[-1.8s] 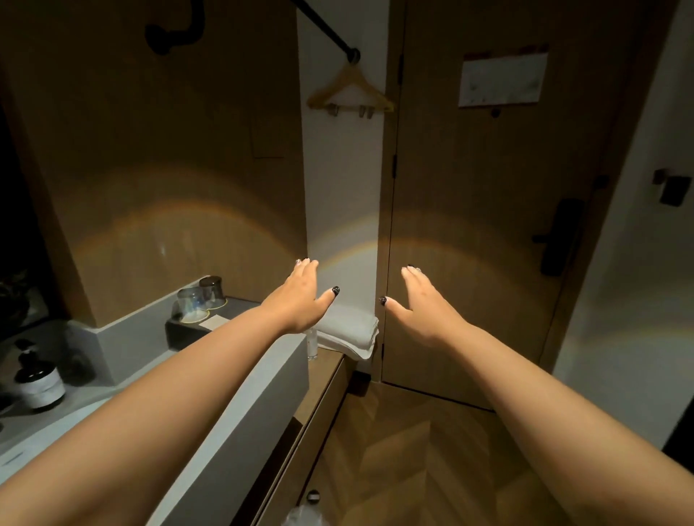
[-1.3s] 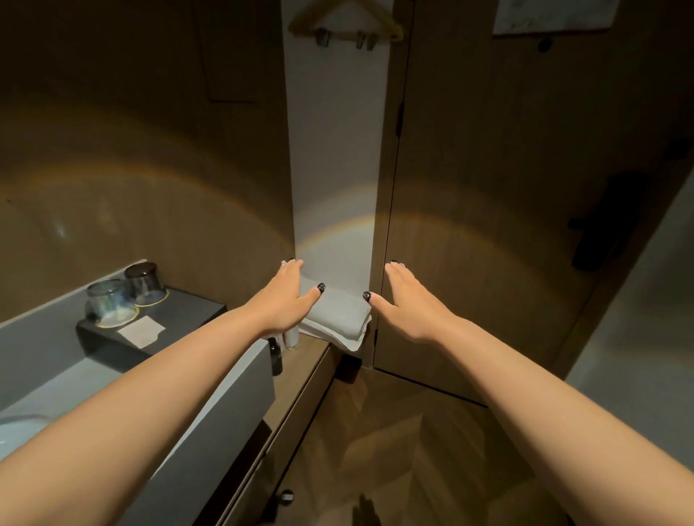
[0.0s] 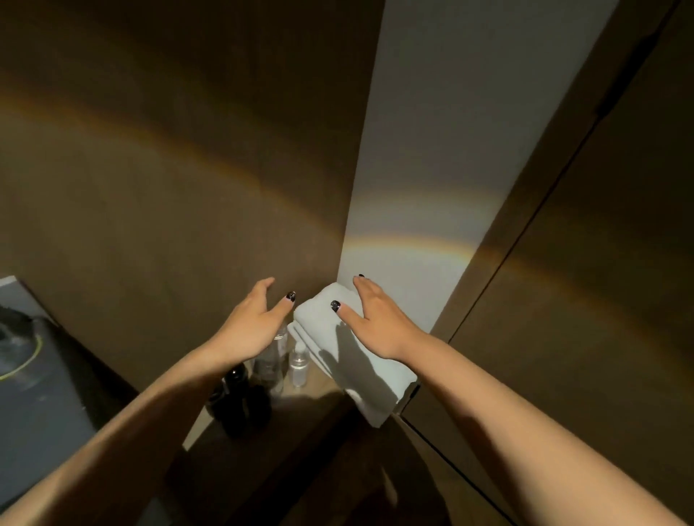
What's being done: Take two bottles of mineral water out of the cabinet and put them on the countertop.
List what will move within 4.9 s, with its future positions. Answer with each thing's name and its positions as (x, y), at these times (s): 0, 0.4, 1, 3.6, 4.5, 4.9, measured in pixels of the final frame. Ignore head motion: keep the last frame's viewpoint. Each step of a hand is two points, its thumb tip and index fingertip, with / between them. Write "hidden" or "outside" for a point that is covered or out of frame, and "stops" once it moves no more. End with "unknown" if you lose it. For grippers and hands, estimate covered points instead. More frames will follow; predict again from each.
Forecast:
clear water bottle with white and red label: (270, 371) (270, 371) (270, 371) (237, 398) (235, 407) (245, 350)
clear water bottle with white and red label: hidden (259, 349) (259, 349) (259, 349) (260, 331) (275, 273)
left hand: (290, 294)/(273, 275) (250, 298)/(231, 295) (272, 346)/(264, 340) (207, 363)/(226, 358) (224, 361)/(230, 359) (230, 311)/(235, 308)
right hand: (337, 302)/(355, 274) (298, 287)/(301, 280) (299, 311)/(296, 315) (261, 374)/(253, 364) (257, 316)/(261, 307) (269, 250)/(275, 240)

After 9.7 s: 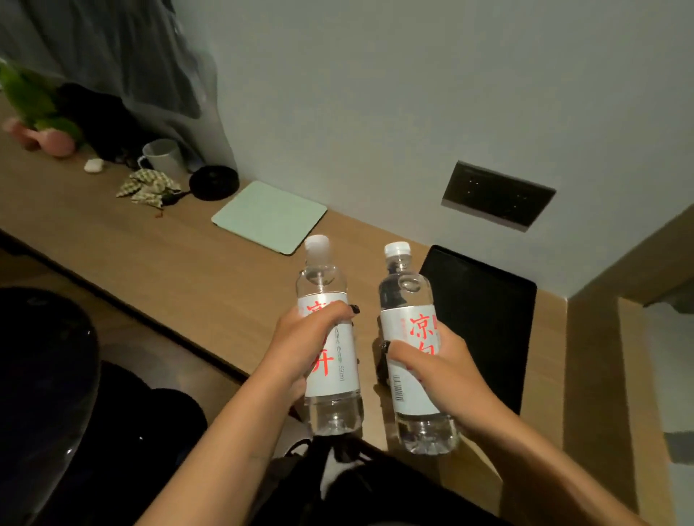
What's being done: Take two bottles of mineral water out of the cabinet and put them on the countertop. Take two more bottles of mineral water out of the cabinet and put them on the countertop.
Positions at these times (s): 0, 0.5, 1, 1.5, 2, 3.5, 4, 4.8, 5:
clear water bottle with white and red label: (327, 339) (313, 206) (347, 200) (357, 208) (350, 197) hidden hidden hidden hidden
clear water bottle with white and red label: (413, 350) (385, 236) (392, 216) (395, 233) (389, 220) (399, 278) hidden hidden hidden
left hand: (355, 318)/(346, 313) (331, 206)/(334, 203) (341, 220)/(360, 199) (350, 223)/(371, 209) (352, 203)/(372, 188) outside unknown
right hand: (383, 347)/(395, 331) (360, 234)/(381, 223) (369, 221)/(390, 203) (376, 234)/(388, 224) (367, 226)/(395, 209) unknown

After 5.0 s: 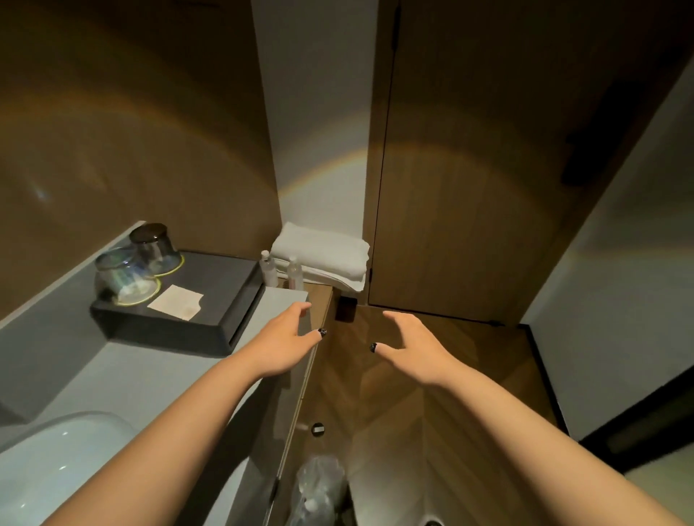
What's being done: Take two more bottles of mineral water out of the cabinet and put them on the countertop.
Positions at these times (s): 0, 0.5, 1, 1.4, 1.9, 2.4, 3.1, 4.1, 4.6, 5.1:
clear water bottle with white and red label: (295, 274) (295, 274) (295, 274) (295, 274) (295, 274) (295, 274) (285, 263) (301, 252) (296, 220) (296, 178)
clear water bottle with white and red label: (268, 269) (268, 269) (268, 269) (268, 269) (268, 269) (268, 269) (268, 269) (266, 268) (275, 244) (290, 190)
left hand: (324, 327)/(312, 296) (360, 258)/(339, 245) (307, 243)/(295, 240) (283, 236)/(271, 235) (280, 247)/(273, 241) (296, 259)/(286, 258) (273, 248)/(268, 248) (276, 261)/(261, 270) (274, 233)/(267, 250) (276, 182)/(282, 185)
right hand: (371, 341)/(382, 306) (393, 259)/(389, 241) (349, 222)/(345, 211) (315, 209)/(310, 201) (301, 219)/(294, 219) (304, 245)/(292, 245) (296, 267)/(284, 261) (301, 255)/(299, 250) (299, 223)/(293, 219) (300, 176)/(289, 183)

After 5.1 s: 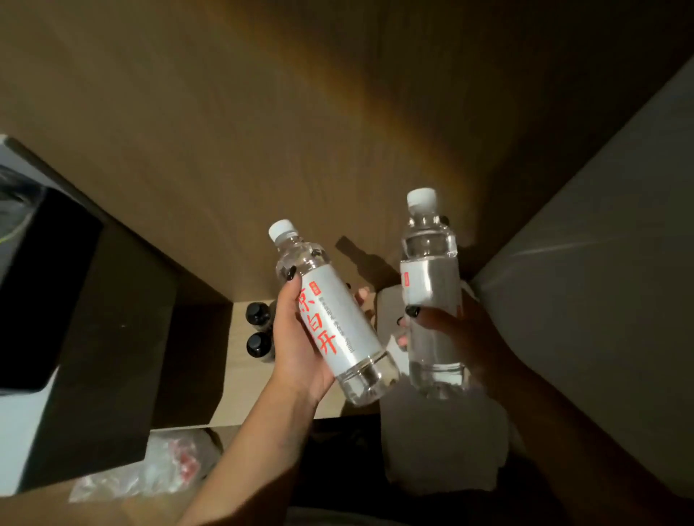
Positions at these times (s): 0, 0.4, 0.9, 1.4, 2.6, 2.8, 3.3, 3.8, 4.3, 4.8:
clear water bottle with white and red label: (432, 296) (345, 338) (51, 524) outside outside outside outside outside outside outside
clear water bottle with white and red label: (332, 314) (225, 366) outside outside outside outside outside outside outside outside
left hand: (311, 274)/(343, 284) (205, 307)/(245, 323) outside outside outside unknown
right hand: (406, 318)/(410, 287) (321, 373)/(320, 325) outside/(46, 503) outside outside outside outside outside outside outside

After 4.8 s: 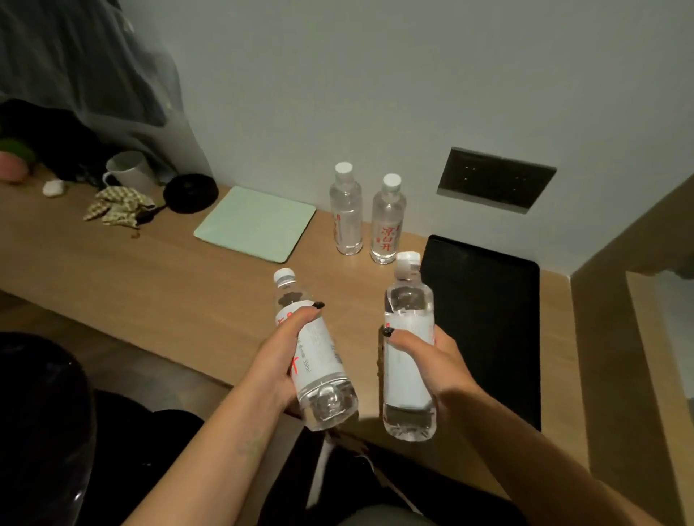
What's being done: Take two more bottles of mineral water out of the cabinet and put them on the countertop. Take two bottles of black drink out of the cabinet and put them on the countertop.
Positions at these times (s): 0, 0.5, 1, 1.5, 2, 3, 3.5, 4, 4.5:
clear water bottle with white and red label: (409, 349) (376, 255) (361, 228) (364, 227) (353, 221) (357, 198) hidden hidden hidden
clear water bottle with white and red label: (312, 351) (312, 255) (318, 227) (333, 218) (317, 209) (313, 190) hidden hidden hidden
left hand: (328, 312)/(323, 320) (331, 254)/(311, 243) (339, 248)/(332, 220) (349, 246)/(346, 218) (333, 227)/(341, 200) (543, 310)/(611, 253) unknown
right hand: (387, 333)/(395, 325) (356, 275)/(383, 241) (347, 243)/(377, 227) (352, 255)/(375, 237) (354, 246)/(383, 224) (613, 404)/outside unknown

